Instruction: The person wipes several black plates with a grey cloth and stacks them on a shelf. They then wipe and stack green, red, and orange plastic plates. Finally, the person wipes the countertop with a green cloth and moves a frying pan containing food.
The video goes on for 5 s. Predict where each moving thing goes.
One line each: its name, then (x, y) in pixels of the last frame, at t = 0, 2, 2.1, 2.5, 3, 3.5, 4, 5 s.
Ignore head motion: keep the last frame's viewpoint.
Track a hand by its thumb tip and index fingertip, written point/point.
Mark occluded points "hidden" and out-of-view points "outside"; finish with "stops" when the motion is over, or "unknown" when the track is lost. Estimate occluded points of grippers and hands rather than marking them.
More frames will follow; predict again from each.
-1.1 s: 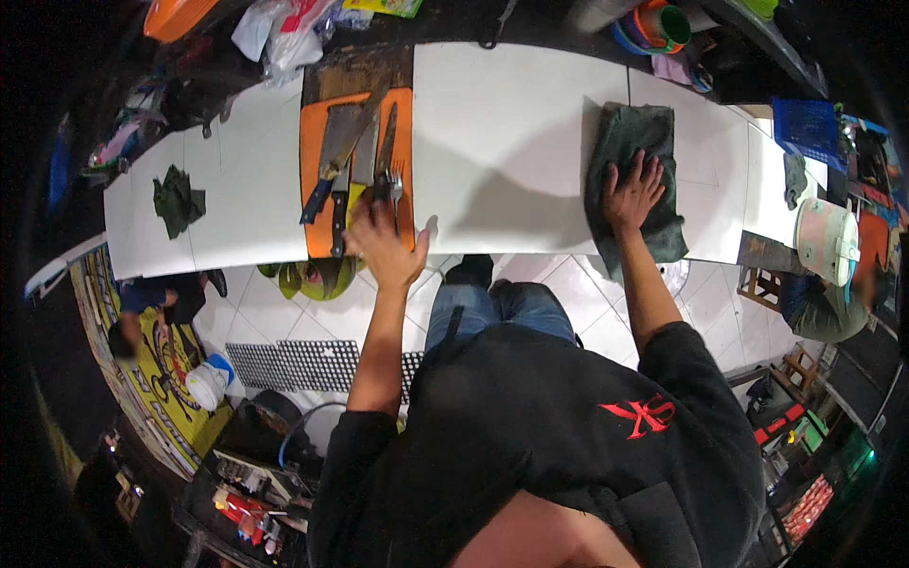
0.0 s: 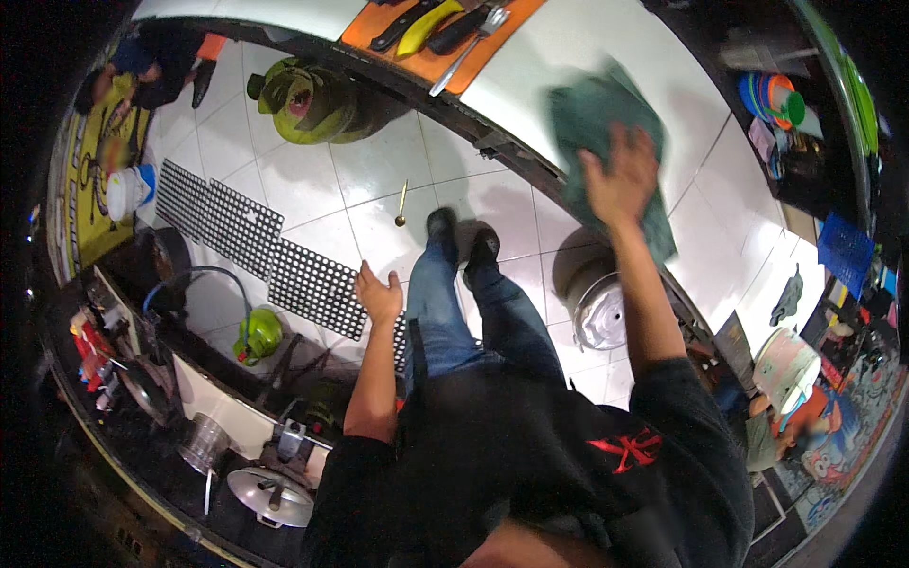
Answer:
green wiping cloth: (611, 149) (644, 156) (635, 100) (628, 60) (623, 56) (689, 197) (739, 244) (741, 279)
small gold spoon: (402, 207) outside outside (493, 34) (485, 26) (499, 17) stops
left hand: (393, 274)/(363, 262) (507, 27)/(501, 23) (507, 31)/(507, 15) (488, 76)/(497, 52) (462, 66)/(477, 46) (480, 55)/(484, 35) (456, 60)/(467, 24) (527, 125)/(537, 69)
right hand: (585, 155)/(621, 125) (602, 147)/(620, 117) (587, 69)/(602, 36) (587, 17)/(616, 2) (577, 29)/(598, 5) (666, 158)/(693, 157) (740, 228)/(755, 225) (744, 244)/(757, 251)

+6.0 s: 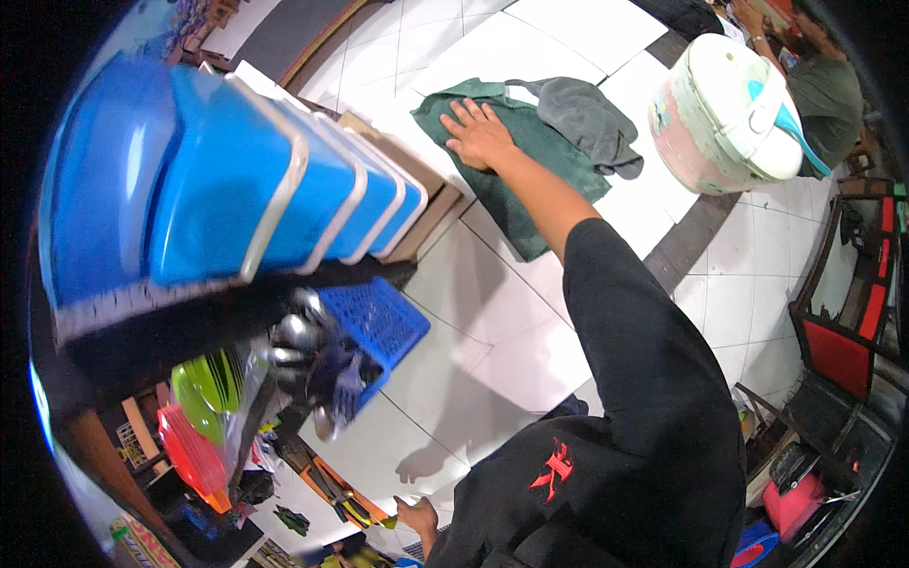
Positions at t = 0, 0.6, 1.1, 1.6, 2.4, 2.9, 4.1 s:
green wiping cloth: (508, 159) (527, 145) (637, 237) (449, 428) (431, 428) (539, 559) hidden
grey cloth: (587, 122) (618, 130) (625, 114) (626, 125) (626, 125) hidden hidden
left hand: (424, 500)/(393, 497) (411, 497)/(386, 496) (446, 516)/(426, 516) (467, 523)/(449, 522) (593, 538)/(597, 536) (546, 555)/(552, 563) (708, 471)/(715, 460)
right hand: (451, 138)/(447, 113) (483, 141)/(497, 110) (603, 207)/(622, 178) (446, 466)/(429, 460) (427, 432)/(409, 417) (512, 562)/(519, 555) (542, 517)/(540, 512)

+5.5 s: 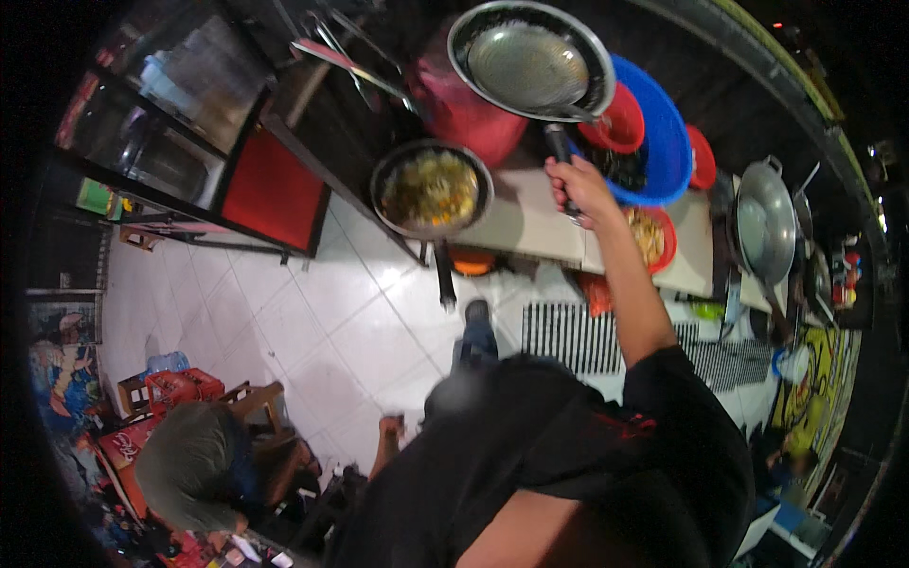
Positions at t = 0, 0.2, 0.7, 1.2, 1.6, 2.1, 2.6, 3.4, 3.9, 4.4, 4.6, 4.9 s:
frying pan with metal strainer inside: (530, 61) (601, 187) (550, 339) (479, 272) (466, 273) (472, 257) stops
frying pan with vegetable soup: (430, 189) (430, 189) (430, 189) (430, 189) (430, 189) (429, 197) (443, 190) (674, 344) (755, 372) (786, 317) (781, 297) (780, 276)
left hand: (405, 412)/(402, 415) (405, 373)/(398, 371) (417, 390)/(409, 382) (355, 415)/(350, 414) (371, 322)/(393, 326) (438, 264)/(435, 276) (452, 276)/(439, 286) (612, 395)/(600, 395) (709, 402)/(700, 399) (756, 348)/(750, 351) (758, 329)/(753, 333) (763, 308)/(757, 315)
right hand: (548, 166)/(553, 168) (616, 317)/(615, 311) (549, 419)/(552, 416) (489, 313)/(493, 311) (481, 298)/(488, 297) (526, 378)/(536, 378) (521, 476)/(524, 481) (552, 494)/(547, 495) (590, 489)/(583, 489) (694, 465)/(689, 465) (705, 456)/(701, 457) (735, 456)/(733, 457)

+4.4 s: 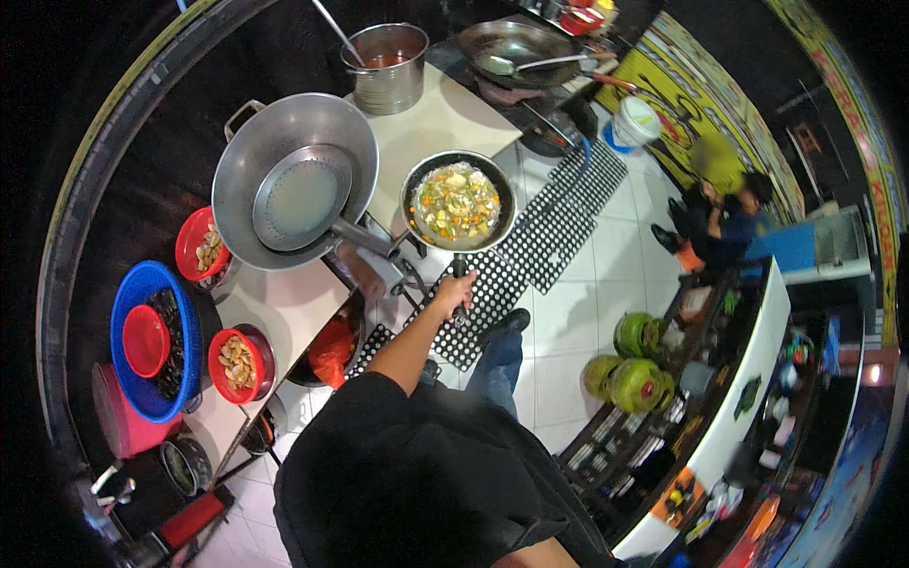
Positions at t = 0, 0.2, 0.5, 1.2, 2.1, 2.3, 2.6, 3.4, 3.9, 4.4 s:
frying pan with vegetable soup: (457, 202) (450, 172) (438, 146) stops
large perforated metal skimmer: (303, 197) (303, 197) (303, 197) (303, 197) (315, 165) (310, 164) (294, 162) (317, 184) stops
left hand: (475, 272)/(468, 287) (477, 229)/(475, 243) (472, 193)/(473, 207) (321, 317)/(355, 297) (361, 244)/(366, 249) (361, 247)/(366, 250) (348, 255)/(358, 259) unknown
right hand: (562, 430)/(559, 431) (581, 396)/(578, 399) (636, 344)/(635, 346) (439, 256)/(441, 257) (407, 249)/(405, 250) (410, 235)/(412, 227) (399, 231)/(414, 227) (388, 247)/(400, 255) (447, 265)/(451, 270) (467, 301)/(473, 300)

